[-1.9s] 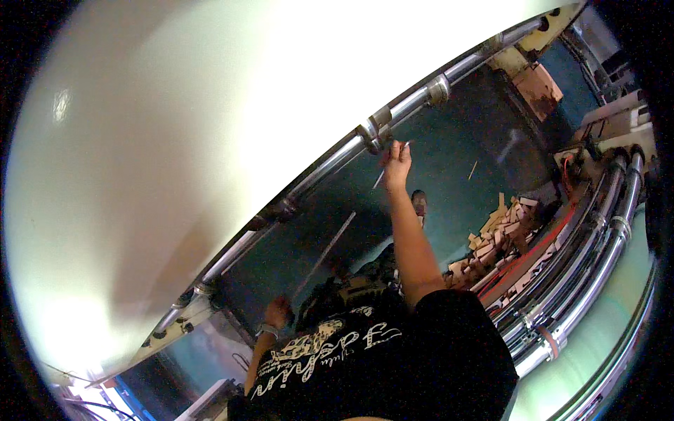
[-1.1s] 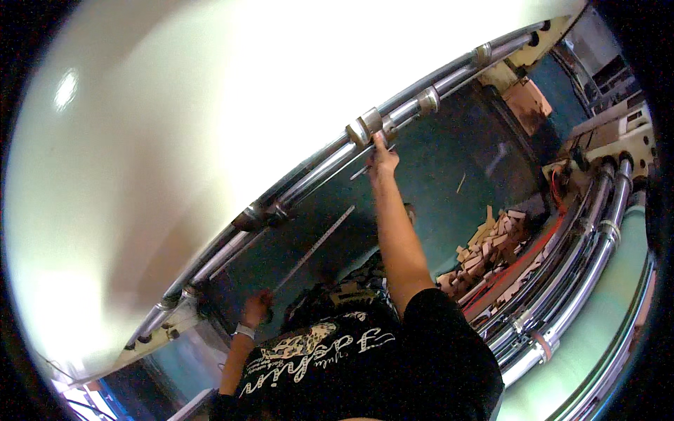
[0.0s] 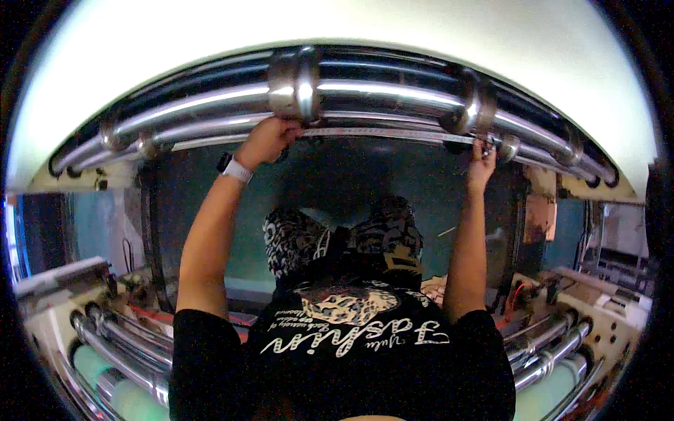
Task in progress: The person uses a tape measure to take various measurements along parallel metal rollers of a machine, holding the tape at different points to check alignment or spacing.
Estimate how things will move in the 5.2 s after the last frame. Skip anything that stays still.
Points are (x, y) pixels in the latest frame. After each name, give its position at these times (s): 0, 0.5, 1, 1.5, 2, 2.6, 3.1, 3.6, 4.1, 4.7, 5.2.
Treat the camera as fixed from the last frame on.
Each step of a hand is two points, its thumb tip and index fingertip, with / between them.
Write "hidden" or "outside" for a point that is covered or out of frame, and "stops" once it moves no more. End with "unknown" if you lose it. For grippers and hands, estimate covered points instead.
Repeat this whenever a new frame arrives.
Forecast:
silver hex key: (484, 155) (479, 156) (445, 177) (435, 165) (482, 168) (486, 160) (483, 160) (482, 160) (486, 158) (438, 170) (437, 167)
left hand: (301, 130)/(299, 127) (295, 125)/(299, 123) (290, 128)/(290, 125) (288, 126)/(285, 126) (296, 128)/(293, 126) (300, 127)/(301, 124) (305, 127)/(306, 122) (307, 125)/(307, 121) (306, 125)/(306, 120) (296, 126)/(297, 123) (296, 126)/(297, 122)
right hand: (477, 139)/(480, 140) (480, 139)/(482, 132) (464, 155)/(454, 159) (462, 146)/(454, 148) (479, 157)/(480, 158) (490, 144)/(486, 146) (485, 140)/(485, 144) (485, 142)/(487, 143) (485, 139)/(485, 142) (478, 150)/(455, 146) (476, 152)/(456, 144)

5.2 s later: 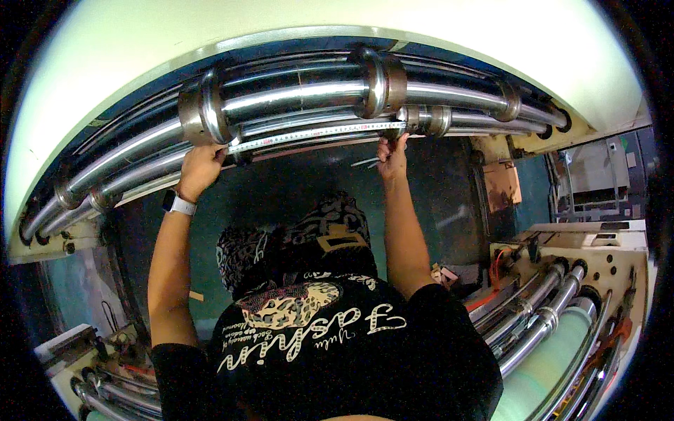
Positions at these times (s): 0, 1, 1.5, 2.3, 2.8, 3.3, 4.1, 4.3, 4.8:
silver hex key: (374, 160) (418, 140) (422, 136) (390, 168) (379, 166) (378, 166) (417, 136) (422, 136) (410, 143)
right hand: (409, 134)/(388, 132) (409, 125)/(410, 128) (417, 121)/(414, 123) (408, 135)/(403, 143) (403, 134)/(389, 135) (401, 134)/(386, 137) (404, 123)/(407, 124) (411, 121)/(415, 123) (416, 118)/(417, 122)

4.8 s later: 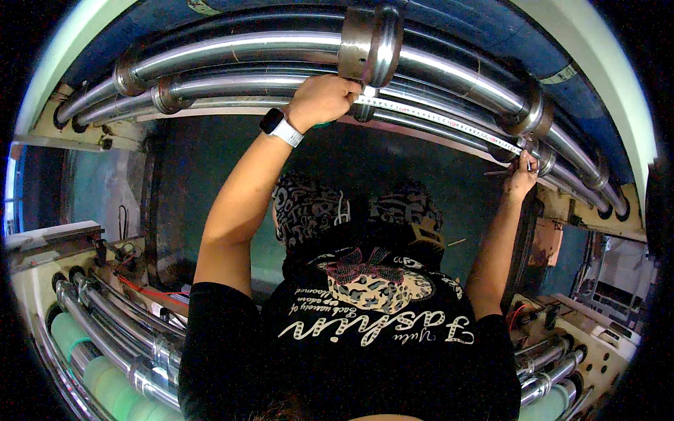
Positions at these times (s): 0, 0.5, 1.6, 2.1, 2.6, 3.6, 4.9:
tape measure: (434, 116) (432, 117) (436, 120) (434, 118) (436, 117) (397, 162) (435, 117)
left hand: (349, 98)/(351, 99) (351, 98)/(353, 99) (350, 99)/(351, 94) (356, 98)/(353, 96) (349, 98)/(351, 100) (317, 144)/(318, 142) (352, 99)/(351, 100)
right hand: (525, 151)/(524, 154) (526, 153)/(525, 156) (521, 156)/(521, 159) (528, 155)/(525, 158) (531, 153)/(527, 157) (458, 131)/(455, 124) (529, 154)/(528, 155)

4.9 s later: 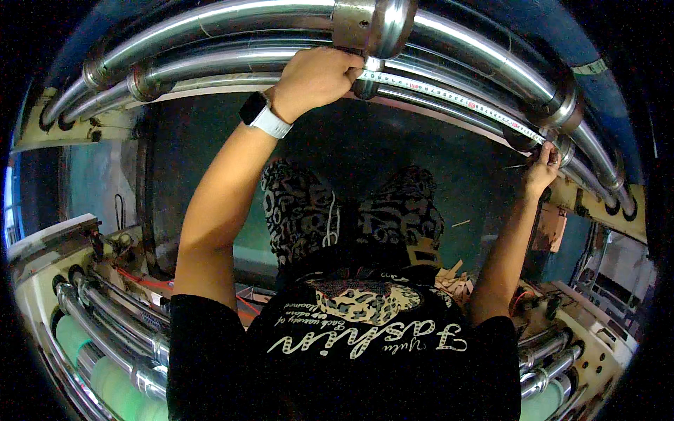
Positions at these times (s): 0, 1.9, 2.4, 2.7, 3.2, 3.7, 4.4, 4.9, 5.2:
silver hex key: (528, 163) (486, 167) (487, 167) (507, 178) (528, 165) stops
right hand: (546, 143)/(545, 144) (533, 148)/(510, 139) (532, 148)/(510, 139) (535, 149)/(521, 150) (545, 147)/(542, 147) stops

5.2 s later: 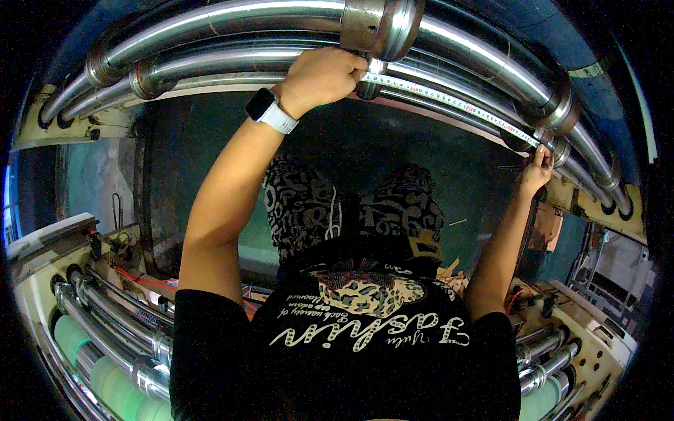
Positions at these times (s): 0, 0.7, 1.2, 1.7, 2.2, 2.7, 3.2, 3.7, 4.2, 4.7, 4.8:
tape measure: (448, 99) (444, 102) (372, 165) (350, 180) (354, 169) (346, 169) (339, 171) (351, 173) (332, 160) stops
silver hex key: (523, 165) (473, 197) (440, 216) (523, 170) (544, 173) (544, 157) (518, 168) (518, 163) (541, 168) (506, 146) (503, 143)
small steel roller collar: (538, 141) (546, 142) (554, 148) stops
left hand: (351, 76)/(352, 78) (351, 77)/(350, 76) (288, 156)/(286, 153) (269, 173)/(268, 172) (273, 168)/(269, 166) (266, 165)/(263, 165) (261, 166)/(262, 166) (275, 166)/(271, 169) (256, 164)/(254, 162) (252, 162)/(247, 161) (250, 161)/(247, 160)
right hand: (541, 146)/(539, 146) (538, 146)/(536, 147) (448, 202)/(438, 209) (523, 167)/(519, 167) (531, 164)/(530, 158) (543, 162)/(540, 152) (517, 165)/(510, 167) (518, 159)/(508, 161) (544, 168)/(533, 167) (536, 140)/(525, 139) (536, 141)/(525, 139)

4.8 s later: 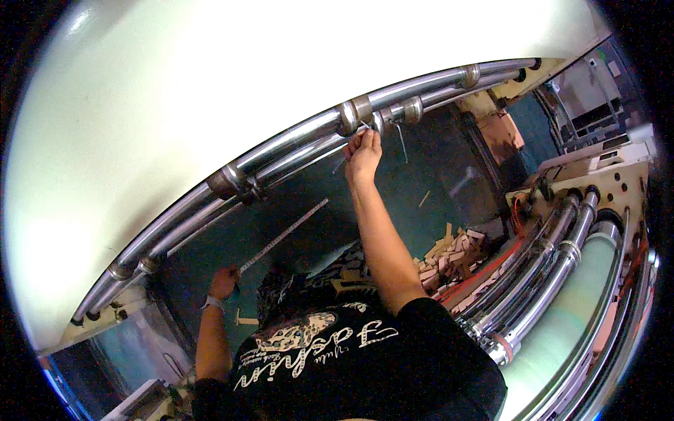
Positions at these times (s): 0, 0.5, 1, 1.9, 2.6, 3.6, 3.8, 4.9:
tape measure: (280, 238) (279, 235) (284, 234) (291, 236) (323, 206) (281, 146) (291, 146) (298, 139)
silver hex key: (349, 155) (348, 152) (349, 136) hidden hidden hidden hidden hidden
large steel roller collar: (354, 113) (354, 113) (354, 113) (363, 111) (387, 86) stops
left hand: (237, 273)/(235, 273) (235, 270)/(235, 269) (237, 267)/(236, 264) (243, 269)/(241, 269) (263, 252)/(262, 252) (199, 216)/(202, 218) (208, 207)/(208, 212) (222, 182)/(221, 179)
right hand: (370, 129)/(360, 137) (370, 131)/(360, 134) (370, 128)/(357, 128) (346, 117)/(359, 102) (370, 89)/(379, 67) (368, 105)/(391, 78) (379, 100)/(393, 76) (402, 92)/(402, 95)

